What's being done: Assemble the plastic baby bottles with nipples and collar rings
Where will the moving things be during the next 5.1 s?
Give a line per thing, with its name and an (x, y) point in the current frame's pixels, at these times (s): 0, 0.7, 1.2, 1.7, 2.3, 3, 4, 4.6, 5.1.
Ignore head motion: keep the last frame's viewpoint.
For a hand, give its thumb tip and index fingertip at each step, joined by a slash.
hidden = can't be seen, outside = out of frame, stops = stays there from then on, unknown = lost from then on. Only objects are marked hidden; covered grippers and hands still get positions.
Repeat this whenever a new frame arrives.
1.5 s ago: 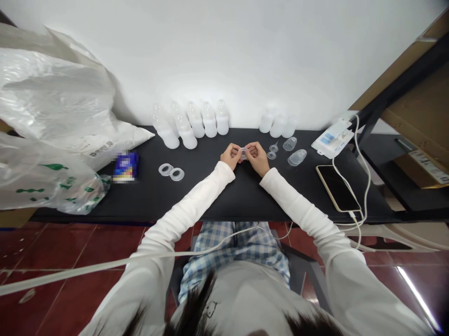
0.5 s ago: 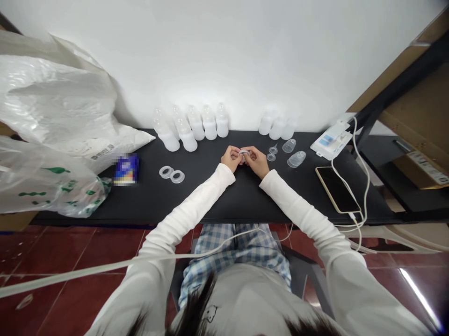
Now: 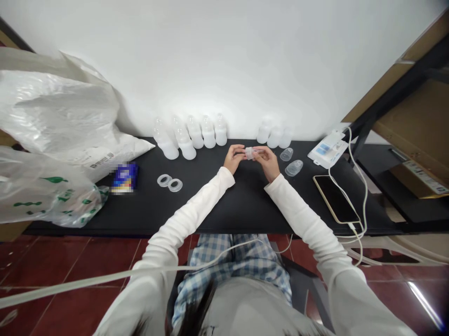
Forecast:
frosted plastic baby bottle: (263, 133) (260, 137) (236, 154) (236, 158) (236, 158) (237, 161) (229, 164) (229, 163) (233, 161)
white collar ring: (249, 153) (280, 145) (251, 153) (249, 155) (250, 158) (252, 164) (241, 163) (241, 163) (247, 160)
clear silicone nipple: (255, 152) (285, 145) (257, 152) (256, 155) (255, 159) (259, 165) (248, 162) hidden hidden
clear plastic bottle cap: (297, 166) (297, 166) (297, 166) (297, 166) (297, 166) hidden (247, 163) (248, 162) (254, 158)
left hand: (244, 155)/(243, 148) (261, 145)/(254, 139) (234, 152)/(228, 151) (231, 150)/(229, 156) (234, 151)/(231, 154) (235, 157)/(231, 153) (223, 149)/(226, 161) (224, 148)/(224, 158) (229, 153)/(227, 157)
right hand: (253, 152)/(253, 149) (279, 140)/(278, 140) (255, 153)/(256, 149) (253, 155)/(253, 153) (253, 158)/(250, 153) (280, 150)/(283, 147) (242, 169)/(241, 161) (245, 150)/(242, 155) (250, 149)/(250, 155)

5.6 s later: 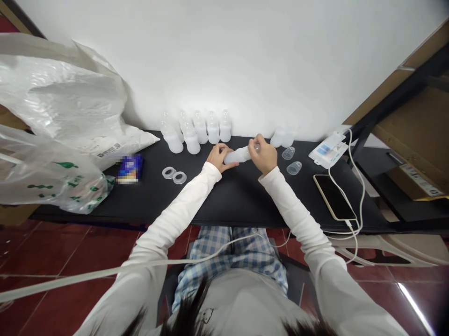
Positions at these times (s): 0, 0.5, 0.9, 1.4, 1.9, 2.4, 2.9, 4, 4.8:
frosted plastic baby bottle: (236, 156) (208, 139) stops
white collar ring: (248, 151) (206, 129) stops
white collar ring: (180, 177) (180, 177) (180, 177) (228, 171) (246, 152) (246, 156) (244, 158) (245, 158) (248, 154)
clear silicone nipple: (270, 163) (270, 163) (269, 162) (260, 158) (251, 152) (248, 156) (245, 158) (245, 157) (249, 150)
clear plastic bottle cap: (255, 148) (205, 122) stops
left hand: (239, 165)/(232, 154) (213, 149)/(203, 146) (206, 161)/(203, 160) (226, 175)/(228, 167) (241, 149)/(239, 150) (248, 153)/(241, 154) (247, 157)/(241, 157) (248, 160)/(242, 158) (249, 155)/(243, 153)
right hand: (249, 141)/(250, 145) (267, 161)/(264, 161) (269, 166)/(267, 162) (254, 156)/(255, 156) (251, 150)/(252, 151) (246, 154)/(251, 156) (244, 155)/(246, 157) (243, 158)/(247, 158) (247, 156)/(252, 151)

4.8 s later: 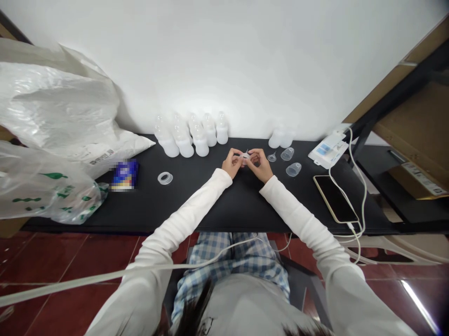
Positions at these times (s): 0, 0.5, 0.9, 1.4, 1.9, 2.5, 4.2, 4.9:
frosted plastic baby bottle: (276, 137) (276, 137) (276, 137) (237, 155) (237, 162) (242, 163) hidden (238, 164)
white collar ring: (246, 157) (282, 145) (292, 144) (252, 152) (251, 161) (258, 161) hidden (251, 156)
clear silicone nipple: (247, 152) (288, 144) (297, 144) (259, 152) (257, 160) hidden hidden hidden
clear plastic bottle cap: (293, 169) (293, 169) (293, 169) (293, 169) (293, 169) (293, 169) (254, 167) (258, 153)
left hand: (247, 157)/(241, 156) (264, 146)/(262, 138) (277, 140)/(271, 134) (241, 159)/(236, 151) (236, 156)/(233, 157) (246, 167)/(244, 157) unknown
right hand: (245, 159)/(250, 153) (278, 139)/(282, 141) (292, 136)/(292, 139) (256, 155)/(258, 150) (252, 154)/(256, 165) (260, 153)/(258, 158) (247, 174)/(248, 166) (252, 145)/(252, 149)

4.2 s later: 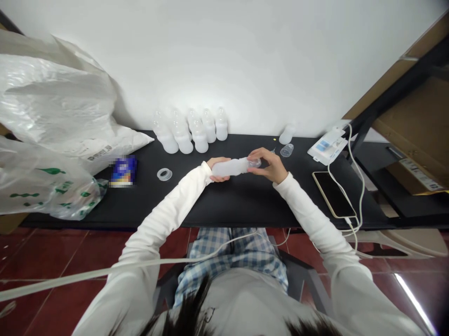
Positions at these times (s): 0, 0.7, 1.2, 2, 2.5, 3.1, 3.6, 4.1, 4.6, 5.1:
frosted plastic baby bottle: hidden (238, 161) (227, 148) (215, 139) stops
white collar ring: hidden (251, 152) (235, 141) (214, 129) stops
white collar ring: (164, 174) (164, 174) (164, 174) (164, 174) (225, 165) (245, 156) stops
clear silicone nipple: hidden hidden (240, 137) (214, 121) stops
clear silicone nipple: (273, 151) hidden hidden (271, 155) (243, 157) (249, 154) (244, 156) stops
clear plastic bottle cap: (254, 162) (258, 149) (239, 138) (214, 122) stops
right hand: (247, 170)/(248, 162) (252, 141)/(252, 145) (258, 149)/(258, 144) (269, 157)/(267, 153) (245, 154)/(243, 152) (247, 153)/(250, 149) (244, 154)/(244, 156) stops

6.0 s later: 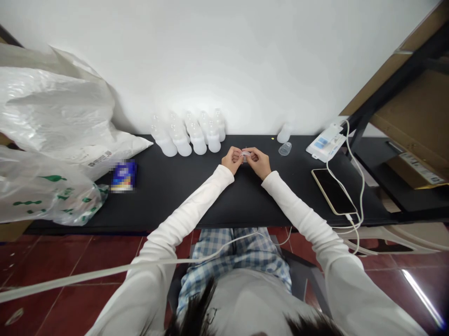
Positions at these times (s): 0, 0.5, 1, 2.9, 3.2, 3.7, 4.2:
frosted plastic baby bottle: (284, 133) (284, 133) (286, 128) (247, 162) (246, 164) (238, 158) (233, 156)
white collar ring: (246, 154) (279, 140) (299, 137) hidden (261, 161) (252, 155) (247, 153)
clear silicone nipple: (246, 153) (284, 140) (305, 139) hidden hidden (259, 153) (252, 151)
clear plastic bottle cap: (285, 148) (285, 148) (285, 148) (285, 148) (285, 148) (282, 148) (260, 149)
left hand: (246, 155)/(240, 154) (268, 144)/(266, 136) (290, 133)/(282, 129) (250, 169)/(247, 159) (250, 164)/(246, 159) (243, 165)/(237, 154) (237, 160)/(232, 153)
right hand: (243, 155)/(243, 149) (284, 135)/(283, 138) (308, 133)/(307, 135) unknown

